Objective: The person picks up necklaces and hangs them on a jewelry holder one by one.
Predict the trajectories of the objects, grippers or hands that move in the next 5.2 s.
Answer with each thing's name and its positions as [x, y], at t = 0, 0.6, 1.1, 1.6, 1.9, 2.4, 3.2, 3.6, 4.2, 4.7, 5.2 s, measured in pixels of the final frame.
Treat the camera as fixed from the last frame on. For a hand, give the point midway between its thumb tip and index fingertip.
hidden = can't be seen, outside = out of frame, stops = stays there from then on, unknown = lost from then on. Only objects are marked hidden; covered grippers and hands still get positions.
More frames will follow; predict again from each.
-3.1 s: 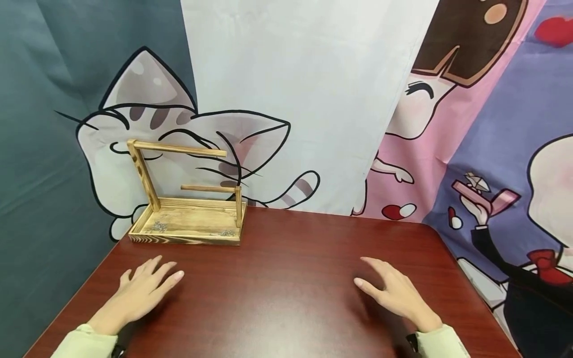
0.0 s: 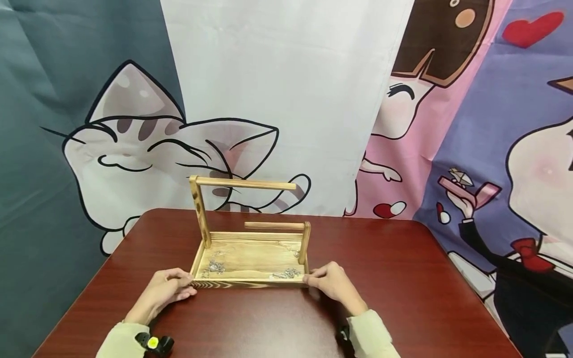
wooden jewelry holder with tray: [251, 255] [286, 268] [287, 269] [292, 272] stops
silver chain necklace with beads: [287, 273] [287, 273] [287, 273] [287, 273] [287, 273] [308, 274] [312, 278] [311, 277] [310, 281] [307, 278] [301, 276]
left hand: [192, 282] [225, 296] [228, 290] [231, 292] [231, 292] [232, 293] [231, 294] [232, 293] [231, 294] [233, 283] [233, 281]
right hand: [305, 283] [344, 305] [350, 297] [356, 304] [336, 293] [321, 299] [323, 288] [321, 283] [323, 281] [322, 271] [320, 257]

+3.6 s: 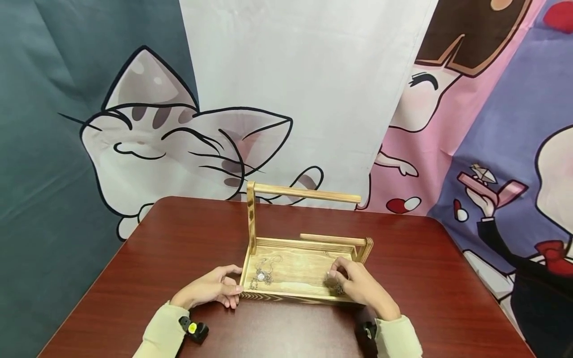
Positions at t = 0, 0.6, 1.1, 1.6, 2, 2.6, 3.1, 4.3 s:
silver chain necklace with beads: [333, 284] [334, 285] [331, 278] [328, 271] [322, 263] [317, 245] [305, 238] [299, 226]
left hand: [243, 284] [242, 284] [244, 274] stops
right hand: [332, 277] [334, 276] [334, 266] [332, 252] [329, 241] [324, 224] [313, 212] [304, 198]

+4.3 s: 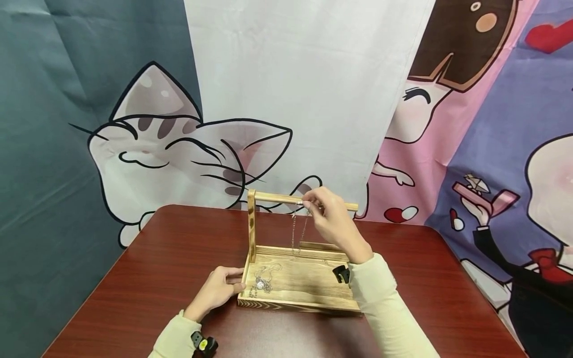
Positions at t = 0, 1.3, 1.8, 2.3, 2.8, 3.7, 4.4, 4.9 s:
silver chain necklace with beads: [298, 230] [346, 225] [361, 222] [357, 218] [356, 219] [347, 215] [325, 216] [309, 218]
right hand: [303, 204] [355, 200] [375, 195] [371, 191] [362, 191] [356, 188] [335, 188] [310, 188]

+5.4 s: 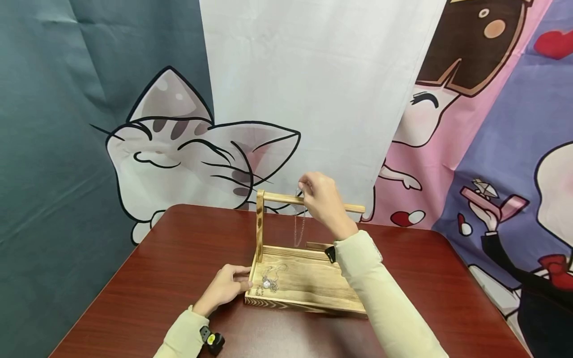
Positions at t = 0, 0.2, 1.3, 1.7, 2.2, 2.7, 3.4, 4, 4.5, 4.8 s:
silver chain necklace with beads: [299, 220] [297, 219] [273, 218] stops
right hand: [299, 186] [294, 185] [270, 185] [270, 183] [286, 198] [283, 243] [283, 267] [278, 268] [280, 277] [283, 275]

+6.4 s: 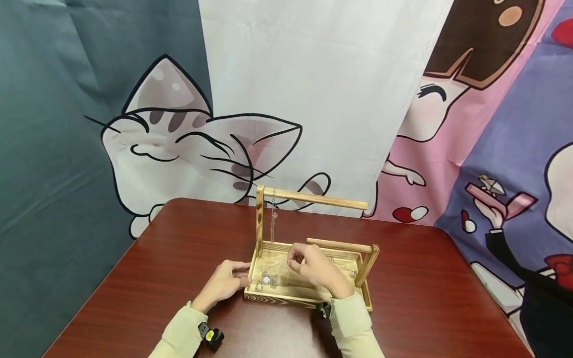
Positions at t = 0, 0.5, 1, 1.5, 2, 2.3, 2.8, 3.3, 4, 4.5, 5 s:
thin gold chain necklace: [284, 267] [284, 262] [282, 250] [287, 236] [292, 225] [297, 223] [322, 221] [347, 222] [361, 220] [358, 218] [347, 218]
right hand: [288, 266] [288, 250] [287, 234] [287, 215] [289, 205] [300, 204] [329, 204] [355, 204] [374, 201] [372, 198] [356, 197]

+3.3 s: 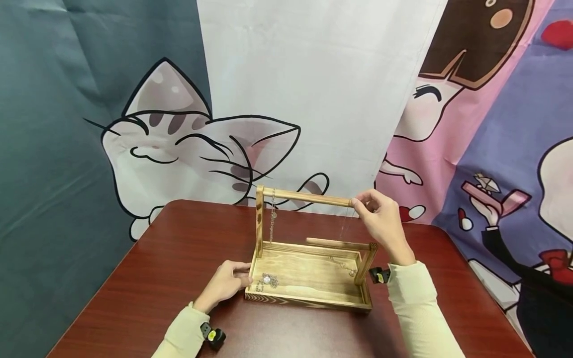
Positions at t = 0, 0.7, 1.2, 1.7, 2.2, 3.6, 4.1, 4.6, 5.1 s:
thin gold chain necklace: [346, 221] [359, 219] [356, 216] [346, 217] [326, 216] [283, 219] stops
right hand: [353, 202] [372, 199] [370, 196] [354, 196] [333, 193] [285, 194] [283, 198] [297, 221] [298, 249]

